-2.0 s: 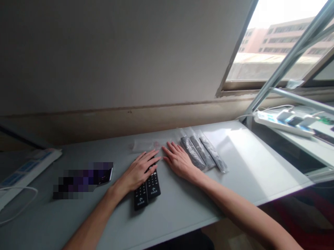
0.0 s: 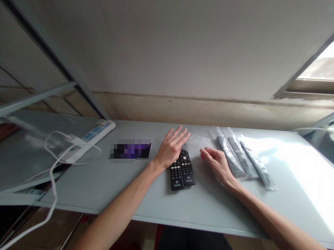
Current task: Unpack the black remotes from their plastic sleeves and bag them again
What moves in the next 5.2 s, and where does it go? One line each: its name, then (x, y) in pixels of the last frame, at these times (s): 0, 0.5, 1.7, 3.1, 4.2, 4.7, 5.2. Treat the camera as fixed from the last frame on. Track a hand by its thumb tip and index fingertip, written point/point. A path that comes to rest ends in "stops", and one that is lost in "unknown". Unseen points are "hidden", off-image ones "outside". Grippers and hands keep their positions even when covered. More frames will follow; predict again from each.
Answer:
black remote: (186, 167) (186, 167) (186, 167) (186, 167) (187, 160) (196, 152) (210, 154)
clear plastic sleeve: (187, 143) (189, 148) (186, 147) (181, 147) (175, 142) (166, 144) (171, 144)
left hand: (179, 145)/(191, 135) (184, 148)/(190, 148) (184, 148)/(190, 145) (179, 143)/(179, 145) (167, 142)/(179, 132) (174, 144)/(181, 140) (165, 144)/(175, 142)
right hand: (200, 150)/(202, 161) (200, 153)/(201, 157) (201, 157)/(192, 153) (205, 162)/(191, 157) (197, 172)/(190, 156) (210, 145)/(208, 143) (226, 139)/(221, 140)

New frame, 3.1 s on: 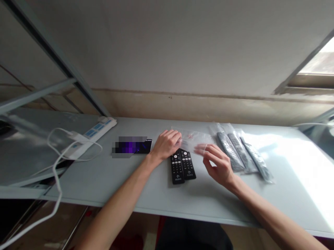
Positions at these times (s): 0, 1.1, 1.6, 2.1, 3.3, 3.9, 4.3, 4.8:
black remote: (187, 162) (188, 155) (197, 147) (210, 149) (213, 143) (204, 144) (195, 152) (186, 146)
clear plastic sleeve: (181, 143) (177, 139) (166, 141) (172, 140) (173, 145) (172, 146) (177, 148) (178, 146)
left hand: (180, 139)/(179, 141) (167, 138)/(179, 129) (174, 140)/(182, 136) (166, 140)/(175, 138) (187, 145)/(183, 142) (189, 149)/(187, 143) (191, 151)/(192, 147) (190, 148)/(189, 144)
right hand: (205, 156)/(191, 151) (197, 166)/(190, 151) (210, 141)/(208, 139) (226, 135)/(221, 136) (234, 133)/(231, 136) (222, 138)/(220, 139) (200, 149)/(207, 146) (206, 147)/(207, 148)

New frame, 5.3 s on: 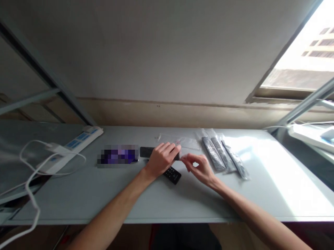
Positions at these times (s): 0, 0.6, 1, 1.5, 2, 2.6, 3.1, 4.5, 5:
black remote: (159, 153) (209, 143) (204, 146) (211, 147) (215, 154) stops
black remote: (169, 172) (169, 172) (169, 172) (169, 172) (169, 172) (170, 155) (180, 153) (183, 154) (183, 154)
clear plastic sleeve: (159, 153) (211, 140) (202, 143) (210, 145) (215, 153) stops
clear plastic sleeve: (184, 142) (184, 142) (184, 142) (184, 142) (185, 149) (193, 133) (180, 134) (175, 150) (168, 148)
left hand: (176, 155)/(179, 149) (189, 162)/(188, 144) (185, 159)/(189, 148) (179, 156)/(181, 160) (175, 152)/(179, 156) (173, 149)/(176, 153) (182, 149)/(182, 142) (176, 152)/(185, 147) (178, 151)/(179, 152)
right hand: (183, 159)/(184, 166) (210, 136)/(208, 139) (198, 148)/(203, 135) (211, 150)/(207, 136) (185, 160)/(182, 150) (199, 147)/(198, 137) (192, 151)/(196, 136) (190, 156)/(184, 150) (190, 157)/(186, 156)

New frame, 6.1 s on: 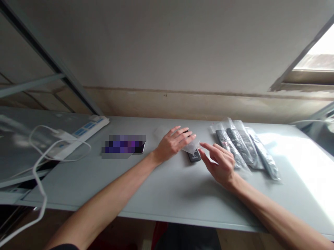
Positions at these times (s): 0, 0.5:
clear plastic sleeve: (178, 140) (171, 136)

